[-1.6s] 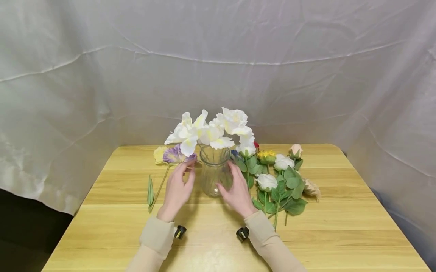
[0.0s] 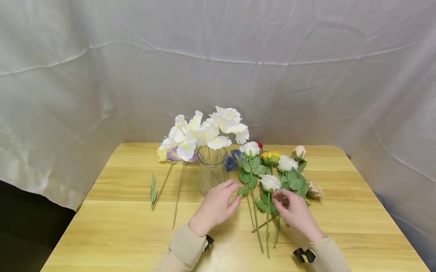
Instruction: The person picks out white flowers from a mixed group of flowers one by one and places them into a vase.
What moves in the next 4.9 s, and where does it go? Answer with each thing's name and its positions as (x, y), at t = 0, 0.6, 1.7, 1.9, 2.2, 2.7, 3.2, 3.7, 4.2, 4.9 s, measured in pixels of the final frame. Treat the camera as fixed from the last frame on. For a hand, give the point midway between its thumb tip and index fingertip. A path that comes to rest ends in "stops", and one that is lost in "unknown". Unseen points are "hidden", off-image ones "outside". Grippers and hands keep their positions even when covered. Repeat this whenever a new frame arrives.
short-stemmed white rose: (270, 190) (270, 190) (270, 189) (272, 187) (274, 180) (276, 170) (278, 164) (275, 153) (276, 142) (277, 121)
left hand: (243, 191) (245, 198) (243, 198) (243, 198) (242, 198) (242, 197) (229, 186) (211, 178) (209, 169) (211, 168)
right hand: (273, 198) (266, 214) (265, 211) (265, 209) (266, 203) (273, 193) (272, 186) (266, 177) (263, 165) (254, 138)

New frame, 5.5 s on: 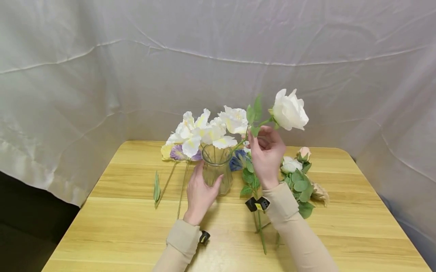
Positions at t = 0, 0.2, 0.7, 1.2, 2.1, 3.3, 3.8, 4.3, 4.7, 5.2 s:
short-stemmed white rose: (277, 119) (271, 119) (269, 122) (262, 121) (249, 128) (246, 135) (245, 137) (245, 140) (247, 139) (243, 140)
right hand: (251, 131) (248, 134) (245, 135) (242, 135) (234, 146) (235, 147) (237, 151) (235, 147) (236, 148) (232, 148)

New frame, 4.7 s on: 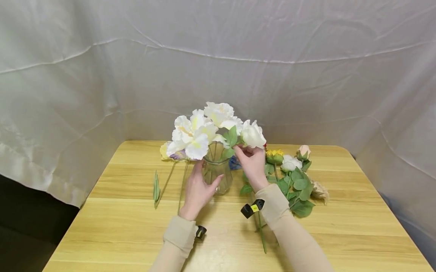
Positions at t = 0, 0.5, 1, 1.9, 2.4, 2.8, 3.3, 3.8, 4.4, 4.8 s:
short-stemmed white rose: (246, 138) (242, 139) (243, 145) (237, 147) (232, 148) stops
long-stemmed white rose: (247, 187) (247, 187) (247, 187) (247, 187) (247, 187) (247, 187) (247, 187) (247, 187) (247, 187) (256, 169)
left hand: (215, 166) (214, 168) (212, 166) (209, 166) (205, 169) (217, 174) (235, 185) (239, 190) stops
right hand: (235, 147) (231, 148) (233, 149) (230, 158) (234, 164) (252, 167) (262, 176) (258, 186) (255, 191) (253, 192)

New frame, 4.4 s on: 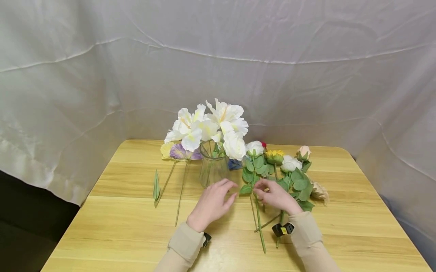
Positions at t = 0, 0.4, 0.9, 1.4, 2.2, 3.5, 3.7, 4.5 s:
long-stemmed white rose: (255, 168) (255, 168) (255, 168) (256, 167) (258, 164) (277, 143) (279, 141) (285, 102)
left hand: (238, 190) (238, 191) (237, 190) (237, 191) (236, 191) (225, 177) (219, 172) (211, 161)
right hand: (255, 190) (253, 192) (255, 189) (257, 188) (256, 190) (266, 170) (268, 167) (264, 140)

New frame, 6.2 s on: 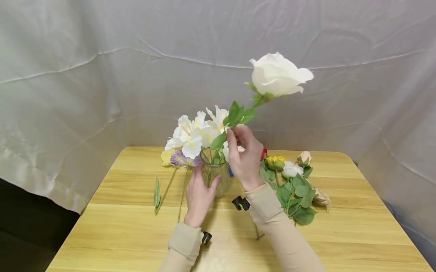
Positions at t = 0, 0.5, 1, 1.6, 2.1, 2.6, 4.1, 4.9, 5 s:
long-stemmed white rose: (260, 100) (230, 105) (226, 118) (216, 121) (215, 123) (210, 128) (205, 127) stops
left hand: (213, 168) (213, 168) (213, 169) (213, 169) (214, 167) (214, 168) (212, 170) (201, 182) (201, 184)
right hand: (230, 132) (218, 136) (215, 143) (212, 144) (213, 143) (211, 147) (209, 149) (230, 152) (234, 153)

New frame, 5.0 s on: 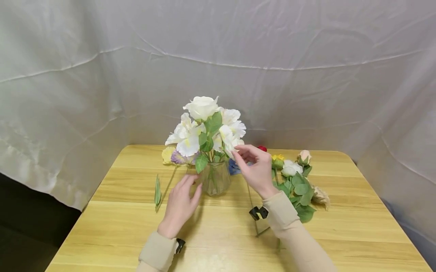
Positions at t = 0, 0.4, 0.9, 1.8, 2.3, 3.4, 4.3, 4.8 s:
left hand: (202, 182) (212, 187) (235, 189) (245, 190) (246, 192) unknown
right hand: (234, 151) (254, 160) (288, 177) (289, 206) (285, 207) (290, 197) stops

